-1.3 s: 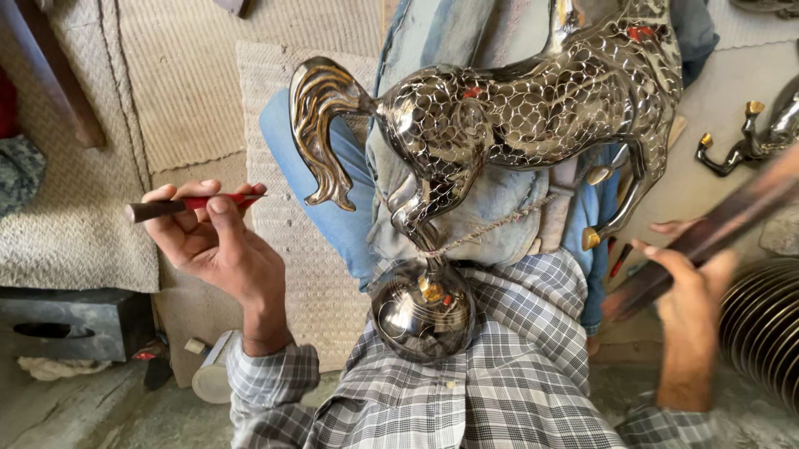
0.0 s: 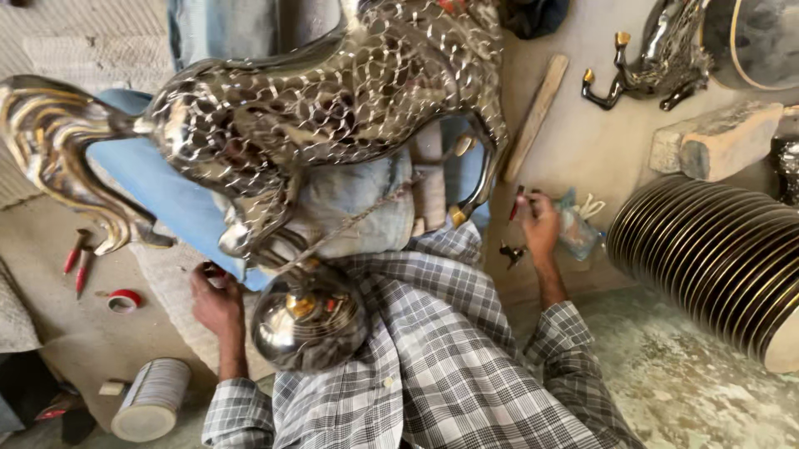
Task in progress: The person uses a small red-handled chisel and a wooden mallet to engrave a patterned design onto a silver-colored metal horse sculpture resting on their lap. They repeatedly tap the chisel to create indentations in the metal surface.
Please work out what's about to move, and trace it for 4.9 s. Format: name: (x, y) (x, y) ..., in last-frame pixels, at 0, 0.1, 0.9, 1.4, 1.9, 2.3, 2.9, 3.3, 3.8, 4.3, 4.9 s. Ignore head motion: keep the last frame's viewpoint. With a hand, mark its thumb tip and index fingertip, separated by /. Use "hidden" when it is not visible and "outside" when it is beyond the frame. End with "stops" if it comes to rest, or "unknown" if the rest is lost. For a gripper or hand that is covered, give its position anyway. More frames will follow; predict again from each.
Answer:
red-handled metal chisel: (215, 273) (214, 283) (212, 256) stops
red-handled metal chisel: (532, 206) (532, 207) (342, 237) (245, 182) (260, 189) (251, 187) hidden hidden hidden hidden hidden
dark wooden mallet stick: hidden hidden hidden hidden (607, 215) (618, 195) (431, 147) (388, 159) (363, 143) (333, 169) (344, 174)
left hand: (229, 275)/(211, 266) (223, 276)/(205, 267) (369, 247)/(363, 243) (285, 189)/(240, 163) (297, 192)/(229, 159) (291, 188)/(215, 156) (295, 194)/(232, 173) (289, 195)/(267, 185) (283, 198)/(237, 182) (294, 213)/(230, 184) (288, 213)/(220, 203)
right hand: (507, 192)/(522, 183) (508, 198)/(526, 185) (424, 260)/(489, 196) (491, 225)/(493, 213) (598, 233)/(621, 197) (563, 222)/(579, 205) (519, 198)/(496, 140) (508, 178)/(401, 142) (474, 157)/(365, 107) (468, 166)/(333, 150) (471, 184)/(340, 162)

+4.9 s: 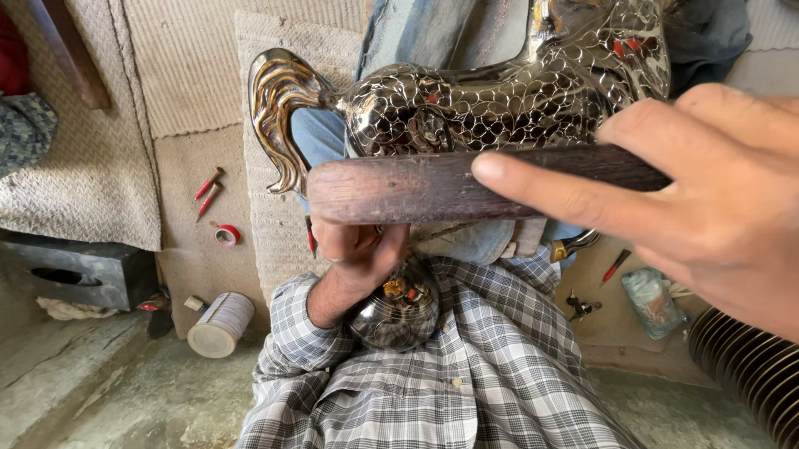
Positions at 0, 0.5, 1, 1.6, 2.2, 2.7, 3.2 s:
red-handled metal chisel: hidden hidden (400, 183) (419, 175) (440, 165) (450, 155) (453, 155)
dark wooden mallet stick: (493, 185) (482, 181) (520, 147) (545, 160) (566, 153) (616, 127) (595, 117)
left hand: (396, 206)/(355, 192) (402, 207)/(381, 187) (419, 187)/(395, 166) (424, 182)/(413, 156) (439, 183)/(442, 136) (444, 177)/(451, 135) (449, 178)/(457, 129)
right hand: (620, 210)/(506, 175) (614, 192)/(517, 158) (629, 165)/(534, 119) (640, 191)/(580, 134) (636, 205)/(604, 140) (640, 201)/(636, 149) (629, 201)/(645, 109)

